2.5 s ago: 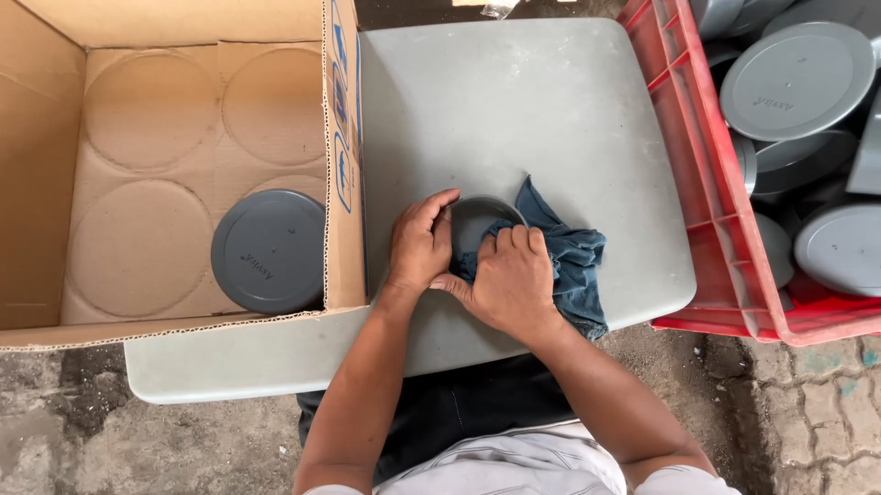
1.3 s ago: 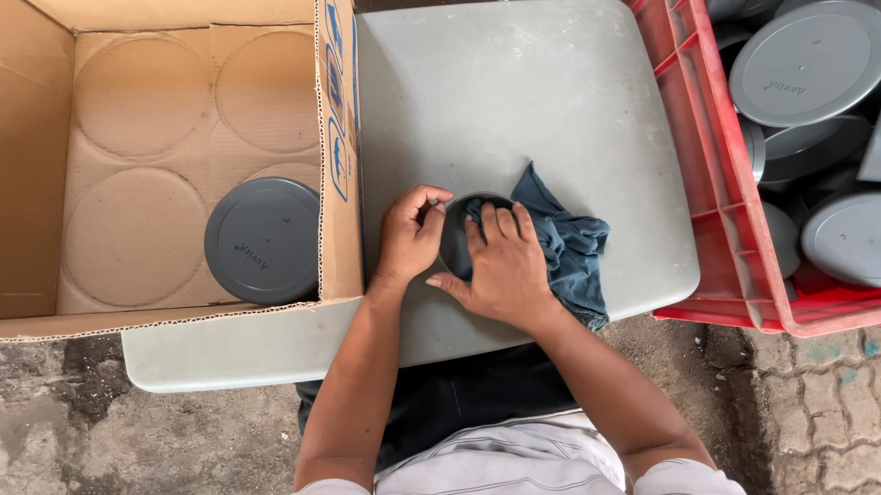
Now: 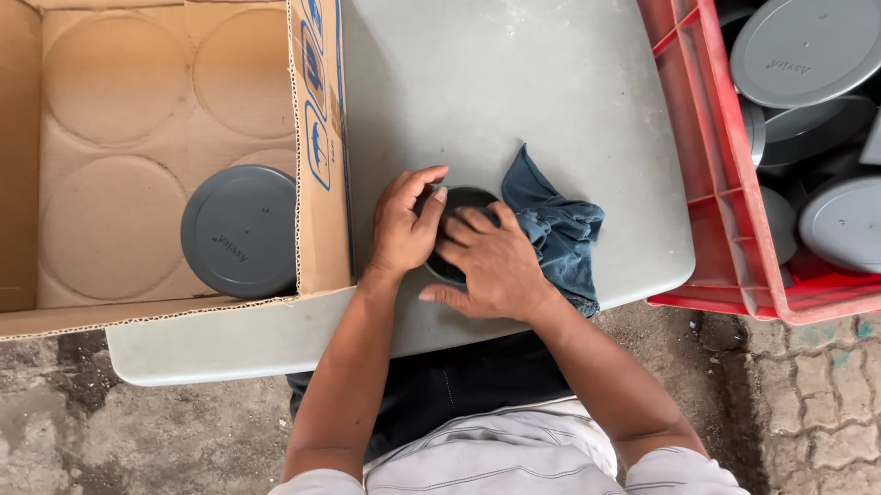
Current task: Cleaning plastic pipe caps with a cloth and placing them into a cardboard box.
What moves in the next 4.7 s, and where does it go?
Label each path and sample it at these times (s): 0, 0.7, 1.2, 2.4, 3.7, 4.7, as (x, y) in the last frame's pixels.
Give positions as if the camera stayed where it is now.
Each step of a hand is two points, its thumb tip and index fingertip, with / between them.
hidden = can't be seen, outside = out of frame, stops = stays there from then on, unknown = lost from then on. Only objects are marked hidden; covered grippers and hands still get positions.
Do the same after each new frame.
gray plastic pipe cap: (463, 234) (464, 228) (462, 233) (460, 250) (452, 201) (485, 237)
dark blue cloth: (553, 231) (551, 232) (552, 228) (549, 234) (529, 224) (488, 229)
left hand: (440, 192)/(447, 170) (439, 189)/(448, 178) (435, 192)/(442, 176) (447, 197)/(459, 184) (409, 226)/(410, 203) (499, 304)/(430, 203)
right hand: (422, 301)/(437, 243) (418, 267)/(469, 204) (423, 284)/(442, 226) (421, 320)/(430, 259) (480, 256)/(500, 181) (525, 275)/(537, 223)

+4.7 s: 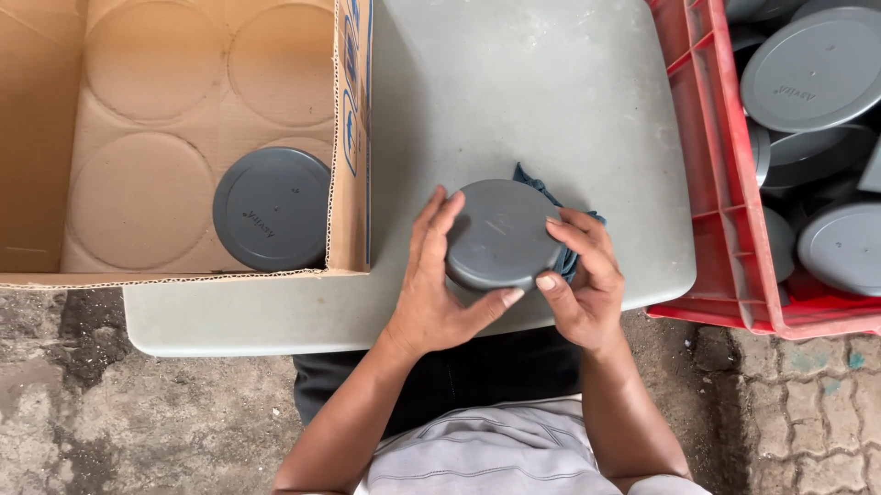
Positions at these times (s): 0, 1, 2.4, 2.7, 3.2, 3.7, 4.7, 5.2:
gray plastic pipe cap: (501, 235) (294, 149) (275, 209) stops
dark blue cloth: (564, 231) (564, 231) (564, 231) (564, 231) (564, 231) (569, 234) (526, 215) (487, 195)
left hand: (515, 296)/(458, 196) (305, 263)/(101, 61) (214, 249)/(166, 145) (197, 239)/(159, 147) (388, 223)/(384, 145) (571, 261)/(581, 186) (540, 237)/(564, 174) (802, 125)/(853, 77)
right hand: (540, 271)/(554, 223) (320, 235)/(304, 104) (249, 250)/(256, 183) (248, 237)/(252, 184) (413, 191)/(420, 151) (570, 225)/(583, 196) (578, 172)/(590, 163) (849, 107)/outside

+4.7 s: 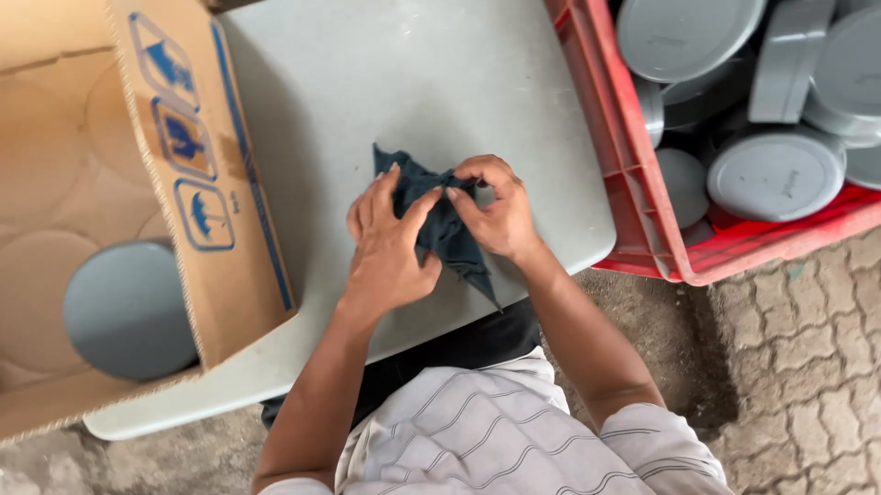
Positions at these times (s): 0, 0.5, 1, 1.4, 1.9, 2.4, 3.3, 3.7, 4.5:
dark blue cloth: (436, 217) (399, 201) (399, 201) (399, 201) (399, 201) (399, 201) (560, 177) (541, 188) (544, 217)
gray plastic pipe cap: (686, 25) (686, 25) (686, 25) (681, 36) (677, 51) (507, 151) (421, 202) (437, 203) (446, 190)
left hand: (433, 256)/(438, 192) (650, 99)/(683, 46) (738, 54)/outside (729, 49)/outside (735, 54)/outside (524, 209)/(499, 94) (441, 257)/(385, 183) (444, 267)/(428, 174) (438, 238)/(424, 168)
right hand: (451, 187)/(459, 177) (687, 76)/(730, 22) (779, 21)/outside (746, 35)/outside (773, 35)/outside (564, 143)/(581, 98) (546, 192)/(587, 205) (460, 192)/(462, 167) (460, 215)/(449, 192)

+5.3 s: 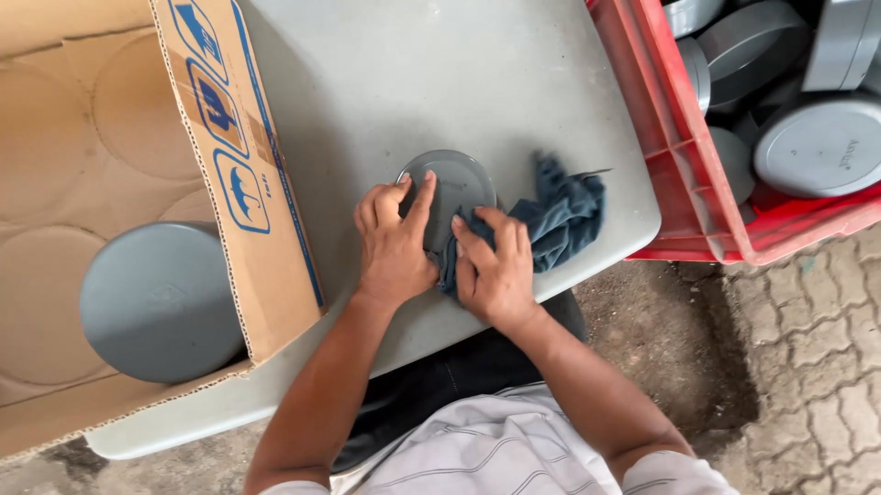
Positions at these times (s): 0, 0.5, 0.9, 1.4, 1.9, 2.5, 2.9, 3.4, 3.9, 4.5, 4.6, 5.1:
dark blue cloth: (551, 224) (575, 181) (573, 191) (554, 216) (573, 190) (575, 193) (566, 203) (561, 205) (572, 197) (581, 198) stops
gray plastic pipe cap: (446, 201) (459, 209) (455, 217) (444, 213) (458, 218) (457, 218) (446, 208) (444, 205) (453, 216) stops
left hand: (424, 239)/(436, 179) (461, 262)/(449, 215) (469, 269)/(449, 212) (453, 264)/(445, 197) (466, 270)/(455, 213) (466, 271)/(450, 211) (473, 267)/(448, 199) (448, 253)/(440, 194) (468, 267)/(447, 212) (465, 272)/(446, 217) (467, 269)/(442, 204) (466, 271)/(447, 220)
right hand: (466, 238)/(455, 215) (486, 182)/(474, 160) (471, 216)/(468, 195) (453, 258)/(449, 242) (476, 201)/(472, 182) (474, 192)/(476, 175) (463, 225)/(462, 209) (445, 258)/(448, 235) (464, 203)/(466, 181) (470, 190)/(469, 171) (467, 209)/(465, 187) (469, 188)/(466, 170)

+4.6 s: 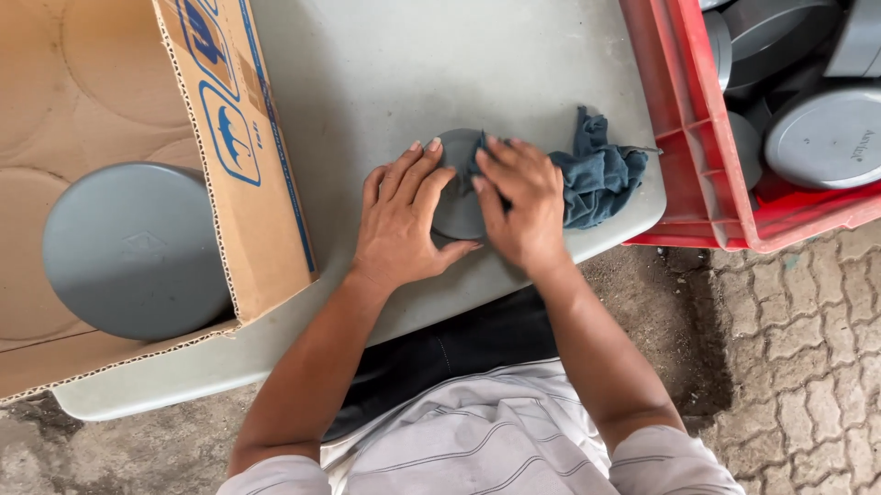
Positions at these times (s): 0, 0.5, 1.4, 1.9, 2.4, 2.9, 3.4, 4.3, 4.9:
dark blue cloth: (591, 176) (595, 178) (584, 180) (583, 180) (573, 185) (568, 196) (573, 188) (564, 199) (574, 195)
gray plastic pipe cap: (464, 184) (464, 185) (458, 192) (454, 203) (445, 206) (440, 202) (446, 210) (441, 203) (450, 211)
left hand: (471, 243)/(452, 171) (470, 245)/(455, 189) (466, 253)/(453, 179) (458, 263)/(443, 184) (466, 268)/(435, 197) (461, 255)/(437, 192) (456, 265)/(441, 205) (448, 255)/(432, 185) (453, 262)/(441, 190)
right hand: (478, 179)/(477, 155) (481, 157)/(480, 136) (476, 178)/(476, 153) (472, 172)/(470, 147) (462, 205)/(457, 184) (454, 240)/(454, 214) (456, 218)/(453, 190) (446, 250)/(444, 223) (457, 240)/(454, 211)

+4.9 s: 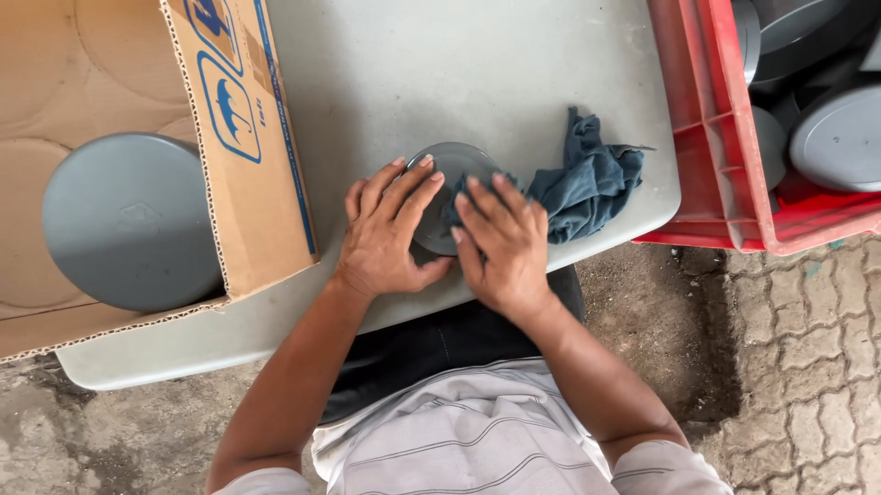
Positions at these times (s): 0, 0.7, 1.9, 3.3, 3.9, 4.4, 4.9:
left hand: (453, 251)/(443, 175) (456, 247)/(440, 187) (458, 249)/(442, 197) (449, 245)/(444, 203) (451, 246)/(445, 183) (456, 253)/(447, 192) (465, 247)/(437, 179)
right hand: (457, 228)/(455, 198) (447, 234)/(444, 201) (473, 184)/(471, 157) (462, 197)/(462, 175) (467, 179)/(469, 165) (470, 181)/(475, 169) (459, 222)/(463, 212)

